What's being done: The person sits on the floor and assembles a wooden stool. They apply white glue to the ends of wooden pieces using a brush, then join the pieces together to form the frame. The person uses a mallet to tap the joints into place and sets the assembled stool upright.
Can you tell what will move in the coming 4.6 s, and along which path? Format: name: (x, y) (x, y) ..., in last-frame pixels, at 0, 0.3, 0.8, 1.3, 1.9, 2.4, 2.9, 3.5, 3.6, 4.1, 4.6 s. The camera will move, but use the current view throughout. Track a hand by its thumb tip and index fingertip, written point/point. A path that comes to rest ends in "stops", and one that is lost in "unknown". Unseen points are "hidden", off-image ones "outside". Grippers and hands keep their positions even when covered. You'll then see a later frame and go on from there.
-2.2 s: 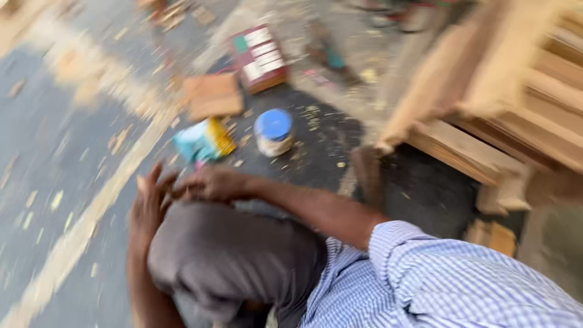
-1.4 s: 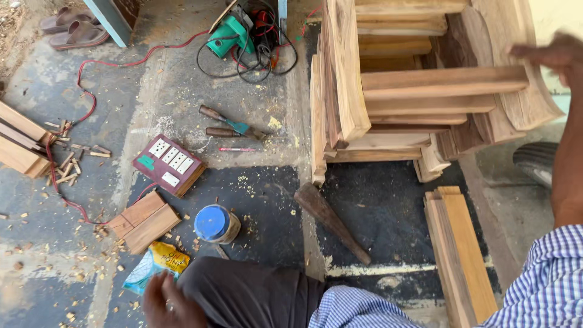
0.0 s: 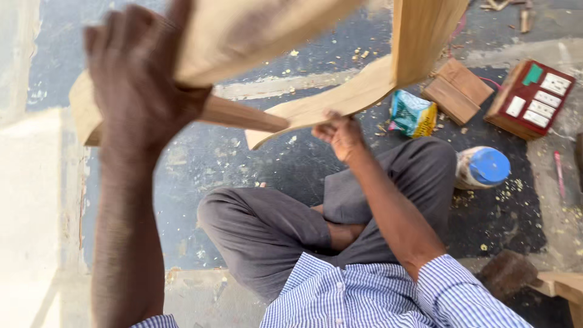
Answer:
curved wooden leg with dark knot: (246, 36) (257, 89) (255, 80) (266, 51) (268, 50) (258, 53) (261, 56) stops
pale curved wooden leg: (328, 106) (279, 134) (268, 122) (273, 121) (269, 123) (269, 123) (273, 123) stops
wide light wooden rail: (426, 32) (347, 80) (335, 77) (329, 86) (330, 87) (332, 79) (349, 63) (350, 63) (349, 64) (351, 65) (350, 57)
narrow dark wooden rail: (239, 114) (229, 146) (222, 129) (198, 112) (203, 107) (199, 108) (204, 110) (205, 112) stops
left hand: (199, 58)/(177, 2) (225, 112)/(231, 62) (222, 101)/(221, 54) (224, 103)/(175, 105) (223, 89)/(197, 90) (217, 87)/(191, 87) (221, 93)/(191, 91) (223, 98)/(194, 96) stops
right hand: (327, 105)/(326, 102) (270, 133)/(269, 143) (327, 97)/(351, 54) (281, 82)/(243, 40) (288, 77)/(243, 48) (263, 93)/(224, 34) (268, 78)/(225, 51) (275, 80)/(227, 58) (266, 75)/(224, 57) (268, 77)/(226, 58) (263, 65)/(222, 58)

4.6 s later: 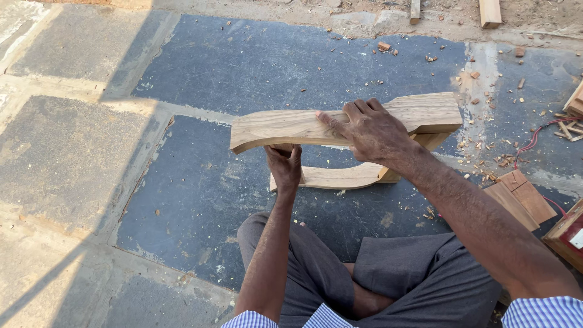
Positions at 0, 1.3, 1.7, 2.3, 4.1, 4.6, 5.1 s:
curved wooden leg with dark knot: (346, 125) hidden (336, 131) (342, 126) (301, 100) (323, 135) (328, 155)
wide light wooden rail: (424, 148) (403, 155) stops
narrow dark wooden rail: (284, 151) (277, 180) stops
dark wooden mallet: hidden outside outside (320, 199) (348, 228) (365, 265) (363, 265)
right hand: (348, 132)/(317, 118) outside outside (317, 205)/(313, 194) (345, 244)/(350, 210) (361, 270)/(364, 249) (356, 269)/(364, 249)

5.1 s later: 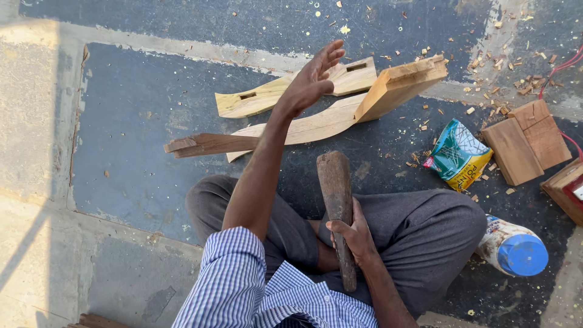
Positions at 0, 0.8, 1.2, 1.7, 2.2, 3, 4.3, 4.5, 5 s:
wide light wooden rail: (398, 88) (353, 56) (408, 81) (406, 86) (406, 86) (406, 86) (404, 85) (367, 106) (288, 174)
narrow dark wooden rail: (211, 145) (211, 145) (211, 145) (211, 145) (232, 115) (181, 106) (189, 134) stops
dark wooden mallet: (338, 214) (332, 208) (335, 228) (313, 205) (298, 165) (298, 157) (319, 232) stops
white glue jar: (507, 244) (507, 244) (507, 244) (507, 244) (507, 244) (507, 244) (507, 244) (507, 244) (491, 245)
blue jar lid: (523, 255) (523, 255) (523, 255) (523, 255) (523, 255) (523, 255) (523, 255) (523, 255) (509, 250)
left hand: (332, 93)/(340, 45) (354, 26)/(344, 28) (412, 46)/(404, 52) (227, 157)/(179, 152) (235, 124)/(234, 105) (178, 120)/(182, 95) (212, 124)/(207, 112) (278, 142)/(285, 127) (289, 169)/(294, 158)
right hand: (328, 223)/(342, 194) (322, 214)/(344, 184) (318, 222)/(342, 196) (311, 219)/(329, 180) (303, 180)/(318, 141) (301, 171)/(316, 130) (389, 129)/(426, 120) (359, 164)/(391, 147) (476, 242)/(533, 236)

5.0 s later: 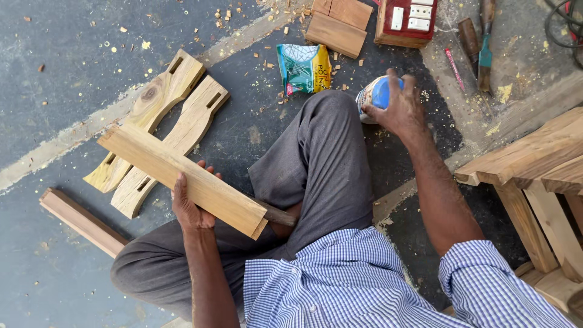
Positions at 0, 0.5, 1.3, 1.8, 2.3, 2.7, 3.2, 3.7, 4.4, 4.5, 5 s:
wide light wooden rail: (184, 180) (190, 191) (196, 176) (185, 142) stops
white glue jar: (376, 100) (375, 116) hidden hidden (378, 106) (405, 121) (401, 108) (398, 109) (411, 124) (410, 136) (391, 212)
blue jar lid: (386, 93) (387, 109) hidden hidden (389, 99) (434, 100) (424, 104) (416, 103) (443, 107) (444, 120) (420, 236)
left hand: (180, 176)/(185, 164) (185, 187)/(190, 177) (186, 163)/(195, 155) (165, 125)/(178, 126) (334, 104)/(313, 74) (372, 123)/(358, 130) (402, 133)/(382, 99) (416, 130)/(391, 93) (396, 107)/(384, 96) (385, 112)/(384, 107) (390, 168)/(402, 187)
right hand: (365, 108)/(392, 69) (378, 127)/(389, 94) unknown

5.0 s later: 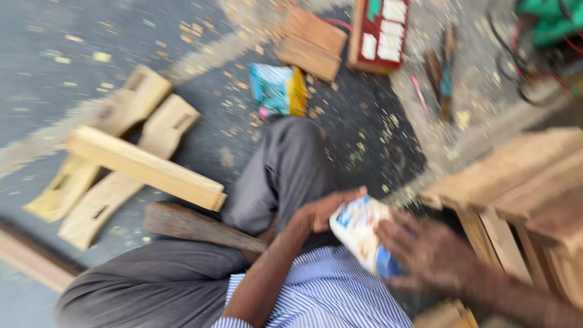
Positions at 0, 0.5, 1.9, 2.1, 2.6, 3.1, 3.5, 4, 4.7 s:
wide light wooden rail: (144, 168) (144, 168) (144, 168) (144, 168) (144, 168) (144, 168) (153, 170) (112, 201) (260, 108)
white glue jar: (363, 232) (264, 240) (267, 255) (356, 168) (382, 126) stops
blue jar lid: (390, 261) (271, 245) (270, 275) (389, 195) (433, 144) (407, 176) stops
thin wooden glue stick: (320, 142) (320, 142) (320, 142) (320, 142) (320, 142) (317, 146) (378, 150) (413, 132) (425, 159)
left hand: (361, 189)/(373, 207) (279, 233)/(281, 224) (260, 215)/(274, 204) (263, 166)/(271, 154) (148, 200)/(147, 192) (141, 180)/(137, 182) (153, 160)/(151, 164) (114, 215)/(120, 178) (267, 121)/(255, 101)
right hand: (390, 275)/(377, 227) (279, 225)/(276, 219) (280, 297)/(257, 242) (365, 202)/(388, 145) (396, 145)/(427, 127) (316, 152)/(315, 158) (373, 161)/(364, 156) (422, 135)/(423, 134) (436, 165)/(434, 163)

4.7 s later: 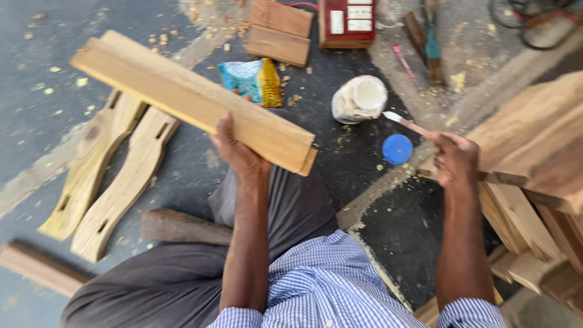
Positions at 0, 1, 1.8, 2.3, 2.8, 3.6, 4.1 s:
wide light wooden rail: (194, 102) (140, 115) (134, 129) (183, 138) (171, 140) (79, 175) (76, 177)
thin wooden glue stick: (412, 127) (317, 137) (325, 136) (293, 130) (284, 126) (274, 141) (292, 132)
left hand: (226, 115)/(218, 95) (186, 108)/(165, 103) (184, 116)/(158, 115) (164, 128)/(177, 111) (149, 130)/(164, 112) (111, 138)/(101, 165) (110, 147)/(97, 156)
right hand: (433, 131)/(432, 130) (353, 152)/(348, 143) (363, 155)/(357, 145) (323, 155)/(315, 142) (305, 161)/(302, 145) (312, 145)/(308, 137) (327, 139)/(326, 127)

